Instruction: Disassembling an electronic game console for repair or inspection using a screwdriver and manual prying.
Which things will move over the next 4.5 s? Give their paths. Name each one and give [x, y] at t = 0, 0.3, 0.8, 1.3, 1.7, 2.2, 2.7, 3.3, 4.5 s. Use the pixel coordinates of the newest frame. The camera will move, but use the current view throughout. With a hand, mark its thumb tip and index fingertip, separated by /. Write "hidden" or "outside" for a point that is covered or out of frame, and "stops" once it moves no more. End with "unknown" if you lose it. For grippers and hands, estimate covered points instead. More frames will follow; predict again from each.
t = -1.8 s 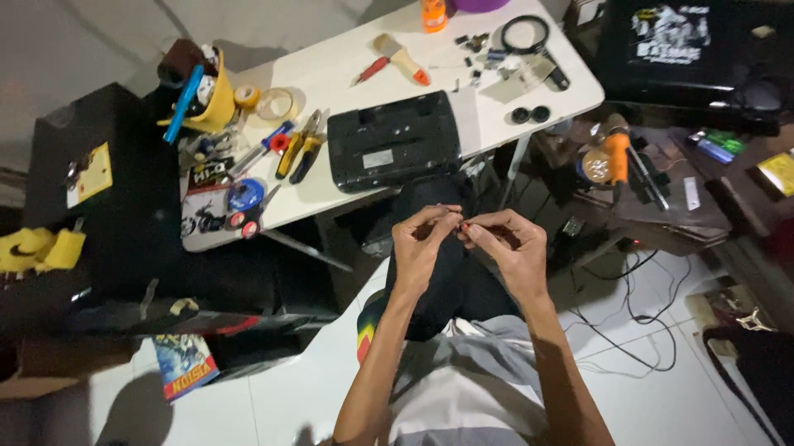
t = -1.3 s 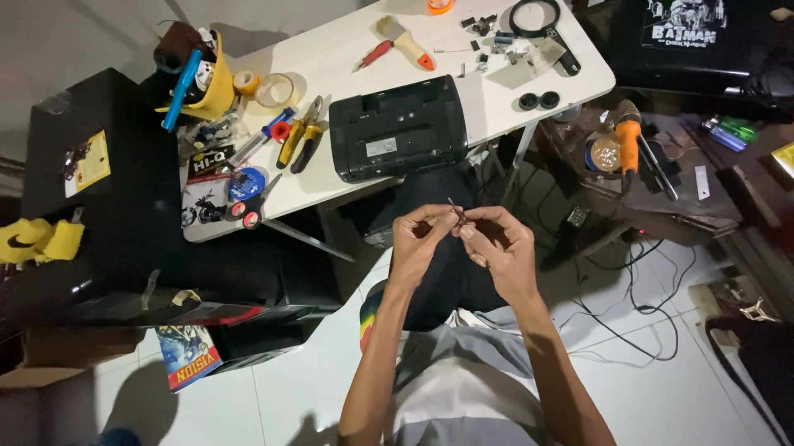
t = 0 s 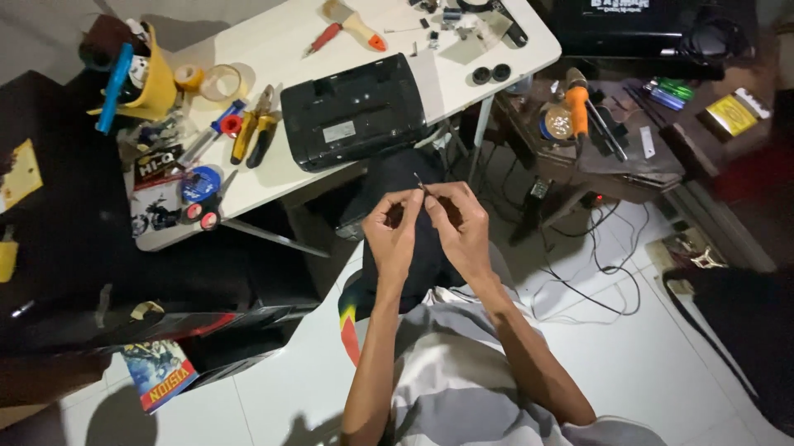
small amber-handled screwdriver: [428, 195] [426, 195] [424, 195] [418, 204] [414, 202] [430, 217] [443, 210] [446, 208] [436, 210]
left hand: [420, 192]/[422, 198] [423, 193]/[427, 201] [424, 194]/[426, 198] [414, 190]/[412, 185] [410, 194]/[412, 193] [376, 189]/[379, 190] [409, 206]/[417, 210] [381, 193]/[385, 201] [404, 197]/[410, 199]
right hand: [428, 198]/[424, 189] [430, 199]/[424, 190] [429, 203]/[419, 183] [421, 207]/[415, 196] [417, 208]/[415, 203] [428, 218]/[422, 216] [431, 200]/[435, 197] [438, 208]/[436, 205] [435, 201]/[428, 195]

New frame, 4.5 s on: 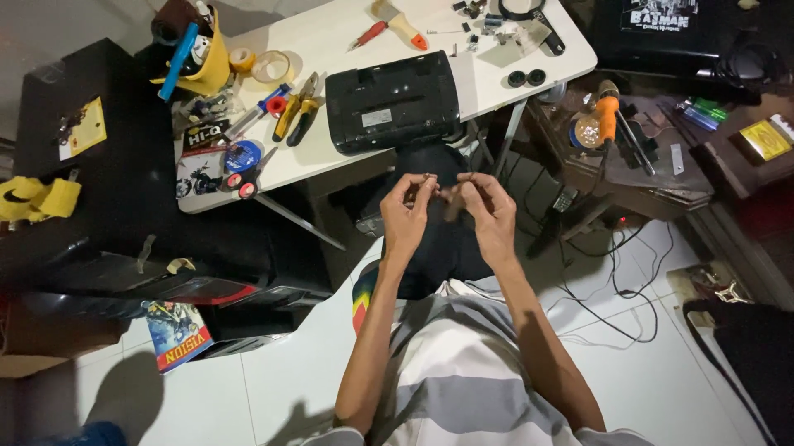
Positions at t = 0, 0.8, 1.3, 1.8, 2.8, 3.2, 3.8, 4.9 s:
small amber-handled screwdriver: [462, 195] [462, 180] [472, 149] [470, 147] [475, 159] [482, 157] [483, 148] [477, 152]
left hand: [432, 180]/[437, 183] [418, 146]/[413, 135] [431, 135]/[421, 45] [427, 143]/[425, 45] [470, 93]/[437, 79] [462, 93]/[436, 79] [465, 92]/[438, 72] [431, 149]/[434, 53]
right hand: [461, 185]/[455, 180] [463, 185]/[459, 175] [469, 154]/[464, 138] [463, 150]/[461, 136] [473, 165]/[459, 147] [481, 160]/[473, 141] [484, 148]/[470, 142] [473, 150]/[465, 139]

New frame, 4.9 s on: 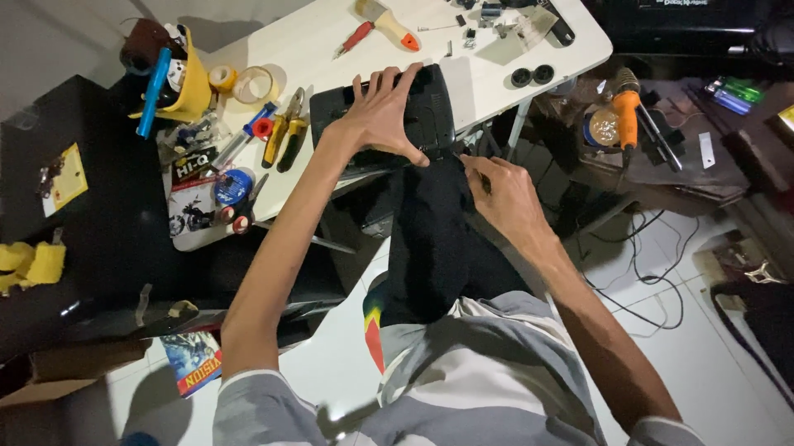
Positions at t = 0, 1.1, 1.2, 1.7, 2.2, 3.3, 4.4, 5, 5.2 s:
small amber-handled screwdriver: [475, 172] [461, 172] [458, 171] [461, 164] [462, 160] [434, 173] [418, 180] stops
left hand: [425, 168]/[421, 62] [406, 166]/[398, 60] [408, 165]/[397, 59] [417, 159]/[392, 58] [420, 157]/[388, 59] stops
right hand: [471, 171]/[461, 159] [458, 177]/[451, 154] [455, 175]/[446, 152] [458, 166]/[449, 145] [459, 161]/[449, 142] [435, 179]/[423, 157] [418, 184]/[403, 166] stops

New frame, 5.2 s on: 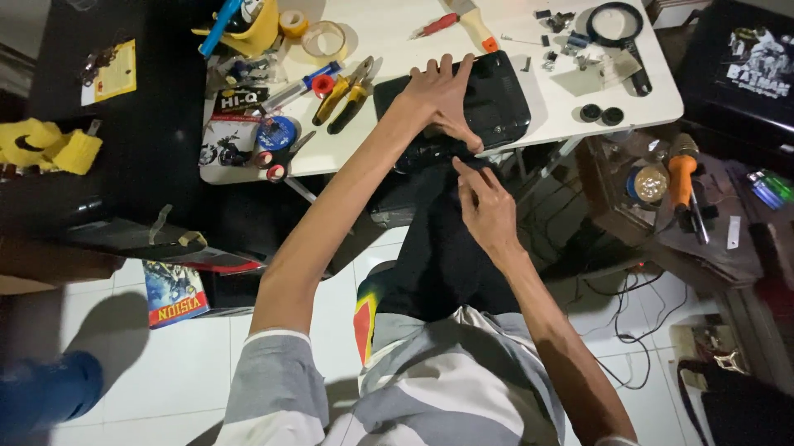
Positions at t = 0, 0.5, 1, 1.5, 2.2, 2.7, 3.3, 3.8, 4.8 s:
black game console: [452, 109] [453, 108] [451, 109] [450, 111] [450, 110] [448, 112] [441, 112] [432, 105] [433, 105]
small amber-handled screwdriver: [466, 178] [460, 179] [499, 172] [509, 167] [510, 164] [541, 159] [542, 162] [507, 173] [531, 159]
left hand: [474, 152]/[472, 55] [475, 148]/[474, 53] [476, 151]/[473, 53] [476, 153]/[471, 55] [477, 154]/[472, 53] [476, 153]/[470, 54] [460, 167]/[479, 61] [447, 170]/[472, 63] [456, 164]/[466, 58]
right hand: [464, 183]/[457, 158] [459, 183]/[449, 159] [504, 178]/[489, 160] [511, 164]/[498, 147] [505, 165]/[499, 142] [543, 160]/[527, 141] [537, 159]/[525, 156] [508, 174]/[495, 155] [530, 165]/[511, 142]

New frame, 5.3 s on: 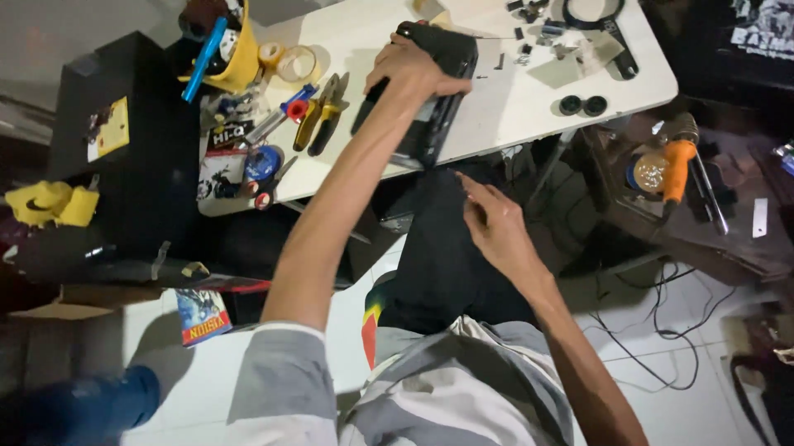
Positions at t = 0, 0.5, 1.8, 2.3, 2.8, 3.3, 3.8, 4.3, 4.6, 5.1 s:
black game console: [416, 95] [421, 95] [421, 95] [419, 105] [419, 105] [415, 106] [415, 110] [392, 100] stops
small amber-handled screwdriver: [471, 196] [441, 188] [458, 190] [472, 171] [466, 165] [459, 175] [473, 161] [503, 101] [514, 121] [514, 121]
left hand: [472, 83]/[393, 34] [480, 78]/[389, 34] [479, 82]/[388, 36] [479, 104]/[399, 39] [478, 101]/[404, 40] [474, 103]/[405, 40] [462, 115]/[408, 50] [437, 89]/[400, 39] [433, 105]/[412, 47] [432, 107]/[412, 52]
right hand: [468, 204]/[457, 173] [443, 202]/[432, 172] [463, 203]/[445, 172] [472, 176]/[461, 162] [464, 166]/[468, 175] [459, 175]/[450, 176] [466, 166]/[450, 148] [504, 110]/[493, 90] [452, 90]/[462, 82] [470, 76]/[456, 81]

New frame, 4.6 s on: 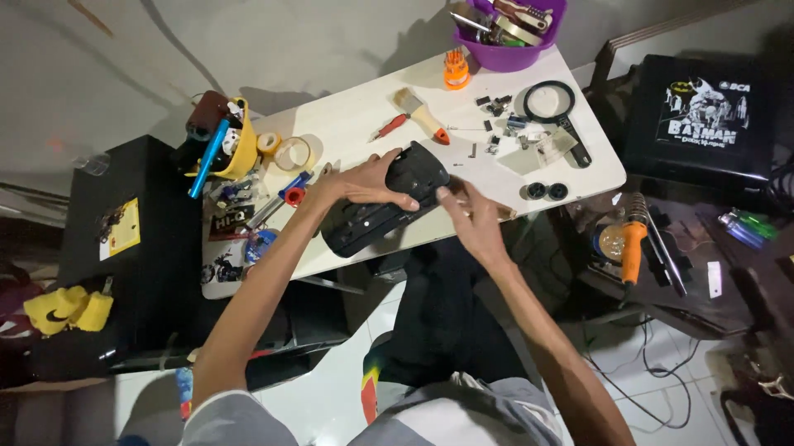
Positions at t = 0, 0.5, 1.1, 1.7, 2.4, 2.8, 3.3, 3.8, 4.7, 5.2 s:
black game console: [385, 201] [385, 201] [386, 202] [393, 218] [388, 224] [385, 242] [390, 250] [410, 261] [404, 249] [384, 233]
left hand: [420, 208]/[399, 146] [420, 210]/[399, 150] [420, 219]/[401, 151] [430, 255]/[404, 161] [420, 232]/[369, 162] [363, 259]/[343, 223] [379, 284]/[331, 237] [397, 300]/[345, 254] [393, 288]/[345, 249] [336, 262]/[324, 250]
right hand: [436, 191]/[445, 177] [451, 175]/[439, 173] [453, 172]/[447, 176] [419, 186]/[437, 176] [424, 200]/[422, 166] [421, 235]/[418, 182] [434, 252]/[432, 190] [498, 212]/[459, 216] [480, 188]/[439, 198] [454, 199]/[435, 177]

